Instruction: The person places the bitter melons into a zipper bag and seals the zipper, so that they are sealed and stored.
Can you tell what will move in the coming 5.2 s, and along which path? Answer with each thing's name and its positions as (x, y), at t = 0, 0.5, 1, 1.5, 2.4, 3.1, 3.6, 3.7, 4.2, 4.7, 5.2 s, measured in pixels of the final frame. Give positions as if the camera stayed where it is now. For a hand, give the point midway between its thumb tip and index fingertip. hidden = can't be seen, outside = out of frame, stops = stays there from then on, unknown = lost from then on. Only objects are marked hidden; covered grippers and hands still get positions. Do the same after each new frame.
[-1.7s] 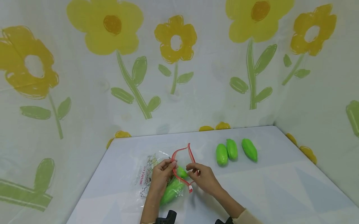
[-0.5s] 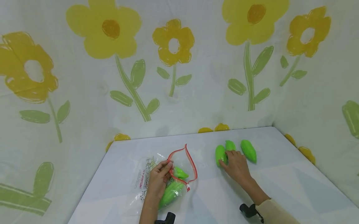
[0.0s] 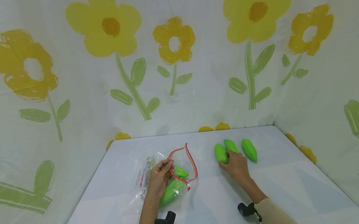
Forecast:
green bitter melon: (221, 154) (221, 153) (209, 163) (205, 165) (195, 176) (188, 175) (185, 174) (184, 174) (179, 173) stops
right hand: (223, 159) (225, 158) (215, 166) (211, 168) (202, 177) (193, 177) (188, 176) (188, 176) (185, 174) (187, 171) (211, 157)

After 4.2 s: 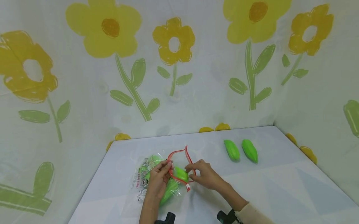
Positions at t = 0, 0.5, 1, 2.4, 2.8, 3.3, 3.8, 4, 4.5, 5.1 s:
green bitter melon: (232, 150) (232, 150) (232, 150) (231, 149) (226, 151) (217, 154) (212, 158) (210, 158) (205, 162) (196, 167)
right hand: (186, 175) (187, 172) (211, 157) (234, 153) (230, 155) (222, 159) (217, 161) (215, 162) (210, 166) (201, 170)

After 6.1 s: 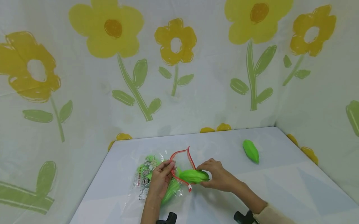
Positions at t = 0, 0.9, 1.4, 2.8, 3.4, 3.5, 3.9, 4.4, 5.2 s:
green bitter melon: (194, 176) (188, 174) stops
green bitter melon: (251, 151) (251, 151) (251, 151) (251, 151) (251, 150) (252, 150) (251, 149) (236, 151) (215, 175)
right hand: (198, 179) (189, 177) (186, 177) (231, 156) (254, 153) (255, 154) (256, 156) (240, 157) (220, 179)

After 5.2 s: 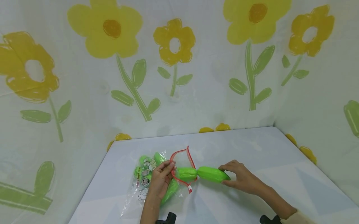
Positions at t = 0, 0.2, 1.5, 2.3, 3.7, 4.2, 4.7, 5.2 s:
green bitter melon: (213, 174) (213, 174) (205, 176) (198, 171) (191, 165) (188, 163) stops
right hand: (219, 178) (218, 178) (210, 178) (203, 175) (194, 169) (190, 167) stops

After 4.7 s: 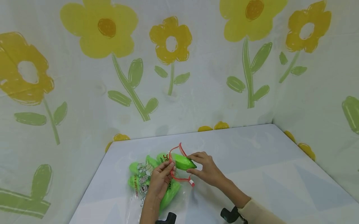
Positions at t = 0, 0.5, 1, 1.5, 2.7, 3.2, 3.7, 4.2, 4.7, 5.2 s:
clear zipper bag with red seal: (156, 178) (157, 178) (156, 178) (158, 178) (156, 179) (158, 179) (160, 178) (162, 179) (169, 171) (170, 171)
green bitter melon: (183, 162) (184, 164) (181, 164) (183, 165) (177, 170) (178, 171) (179, 172) (181, 171) hidden hidden
left hand: (172, 164) (171, 164) (171, 163) (173, 165) (172, 165) (173, 166) (175, 166) (176, 166) (179, 166) (201, 201)
right hand: (185, 166) (187, 166) (183, 166) (184, 167) (179, 172) (192, 155) (186, 151) (188, 153) (196, 146) (198, 145)

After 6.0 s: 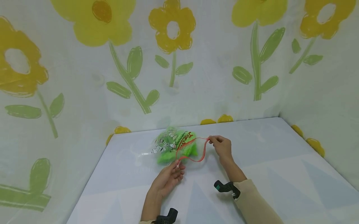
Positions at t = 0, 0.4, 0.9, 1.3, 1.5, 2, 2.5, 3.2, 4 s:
clear zipper bag with red seal: (177, 148) (178, 147) (179, 146) (187, 147) (188, 147) (188, 149) (187, 149) (188, 151) (181, 150)
left hand: (179, 163) (174, 162) (173, 161) (172, 160) (171, 160) (165, 159) (159, 159) (167, 168) (152, 159)
right hand: (209, 139) (212, 140) (216, 143) (222, 153) (223, 158) (222, 164) (221, 164) (223, 165) (218, 168)

